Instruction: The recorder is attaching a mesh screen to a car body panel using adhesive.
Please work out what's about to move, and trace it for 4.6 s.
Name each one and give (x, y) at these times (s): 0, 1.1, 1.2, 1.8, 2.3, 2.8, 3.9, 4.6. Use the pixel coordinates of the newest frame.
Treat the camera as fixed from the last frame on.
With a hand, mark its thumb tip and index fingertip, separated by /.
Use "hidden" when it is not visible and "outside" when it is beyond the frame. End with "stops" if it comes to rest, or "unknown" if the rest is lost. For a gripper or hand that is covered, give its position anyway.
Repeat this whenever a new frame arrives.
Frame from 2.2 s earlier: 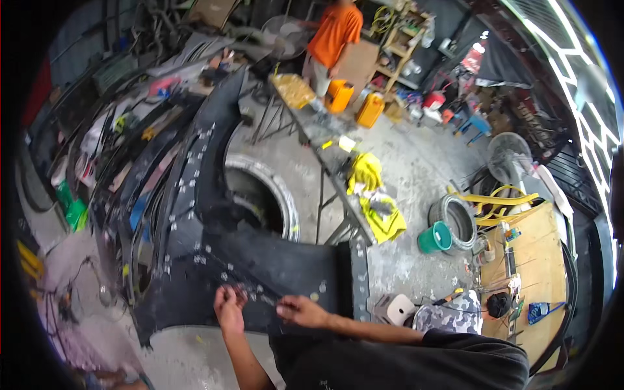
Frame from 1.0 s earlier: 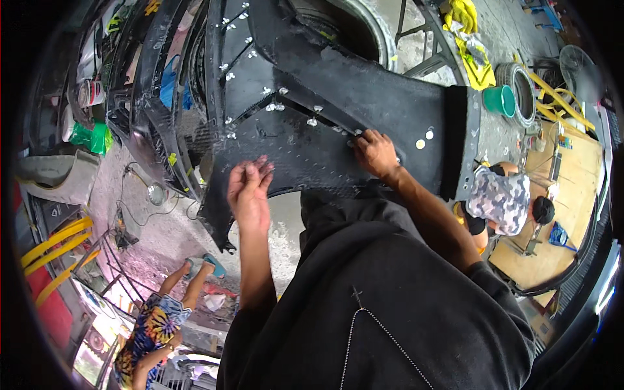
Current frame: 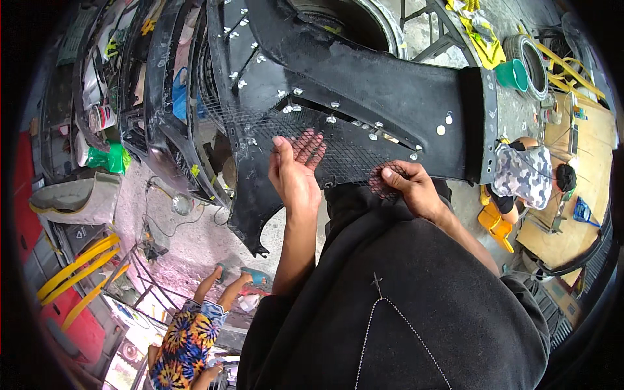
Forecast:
black wire mesh strip: (304, 148) (357, 132) stops
left hand: (275, 136)/(293, 138) (285, 106)/(284, 102) stops
right hand: (384, 170)/(375, 176) (429, 155)/(427, 155) (425, 154)/(427, 149) (418, 156)/(424, 147) (417, 157)/(423, 148) (417, 155)/(423, 147) (416, 153)/(424, 143) (416, 154)/(421, 142)

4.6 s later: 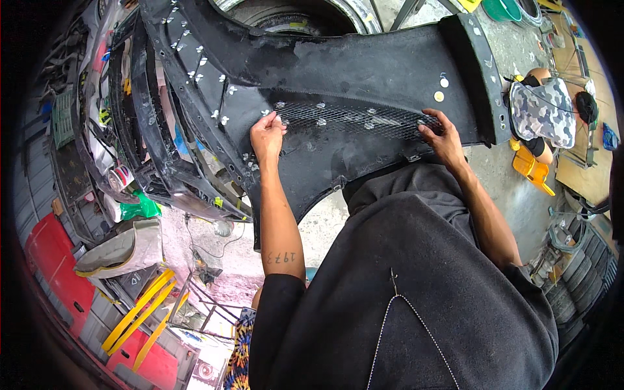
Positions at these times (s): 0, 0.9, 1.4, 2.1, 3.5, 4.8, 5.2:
right hand: (421, 127)/(423, 112) (417, 127)/(423, 112) (415, 132)/(419, 117) (416, 137)/(421, 118) (413, 142)/(418, 119) (413, 147)/(420, 121) (414, 151)/(421, 125)

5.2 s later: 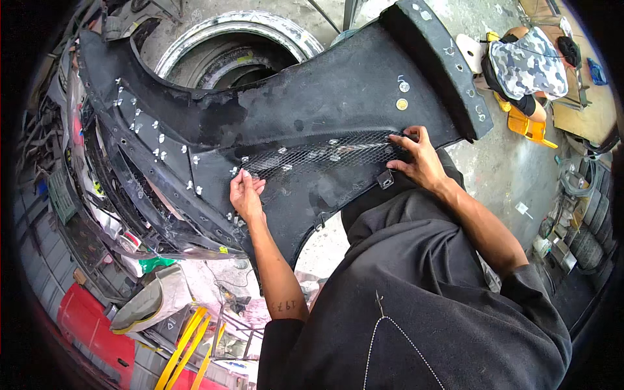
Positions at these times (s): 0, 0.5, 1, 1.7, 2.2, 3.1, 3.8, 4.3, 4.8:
left hand: (245, 172)/(244, 168) (243, 176)/(243, 172) (245, 174)/(244, 170) (243, 169)/(243, 170) (244, 167)/(246, 170) (264, 163)/(246, 157) (330, 166)/(328, 145) (319, 168)/(314, 149) (310, 164)/(307, 143)
right hand: (391, 166)/(393, 136) (393, 167)/(394, 136) (395, 169)/(396, 136) (392, 165)/(396, 133) (391, 166)/(396, 135) (390, 167)/(394, 137) (391, 160)/(392, 137) (393, 153)/(393, 136) (392, 148)/(391, 132)

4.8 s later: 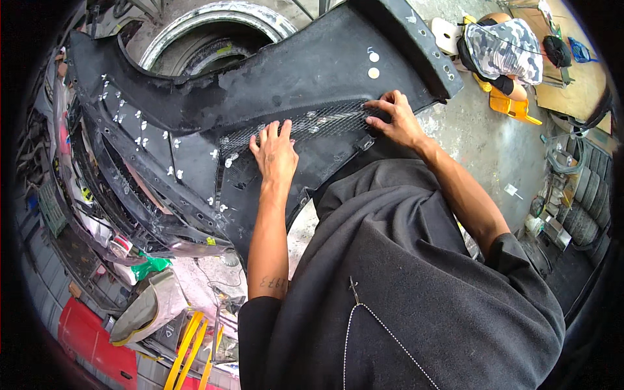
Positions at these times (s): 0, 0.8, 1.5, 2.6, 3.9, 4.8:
black wire mesh strip: (300, 126) (298, 129) (299, 132) (297, 130) (281, 136) (286, 136)
left hand: (290, 142)/(286, 121) (304, 144)/(297, 122) (305, 150)/(291, 123) (243, 168)/(231, 143) (256, 158)/(238, 137) (243, 164)/(228, 147)
right hand: (370, 120)/(368, 105) (370, 124)/(365, 107) (374, 132)/(365, 106) (378, 118)/(372, 105) (229, 138)/(226, 125) (237, 132)/(230, 121)

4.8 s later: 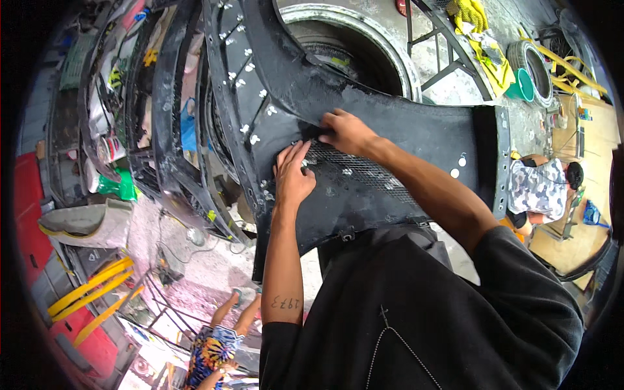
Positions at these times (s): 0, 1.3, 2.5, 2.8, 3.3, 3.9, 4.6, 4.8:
black wire mesh strip: (363, 173) (374, 179) (377, 177) (378, 177) (374, 178) stops
left hand: (308, 169)/(307, 145) (295, 163)/(298, 153) (330, 178)/(331, 168) (340, 187)/(334, 181) (342, 183)/(333, 169) (349, 186)/(338, 171) stops
right hand: (326, 139)/(325, 126) (392, 197)/(385, 180) (413, 207)/(406, 186) (414, 206)/(408, 186) (390, 204)/(383, 175) (367, 193)/(358, 172) stops

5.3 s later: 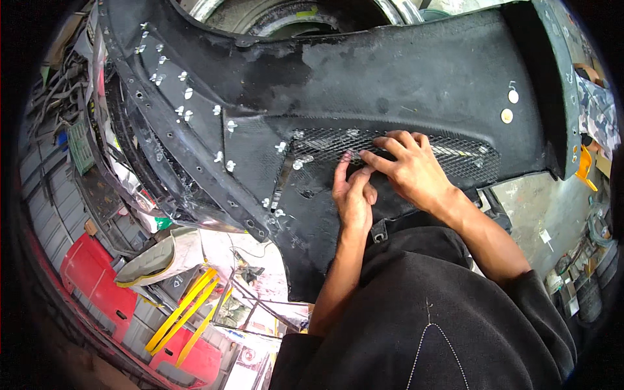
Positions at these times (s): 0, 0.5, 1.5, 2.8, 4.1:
left hand: (367, 168)/(349, 151) (336, 154)/(340, 153) (339, 146)/(353, 158) (315, 153)/(298, 141) (320, 168)/(319, 137)

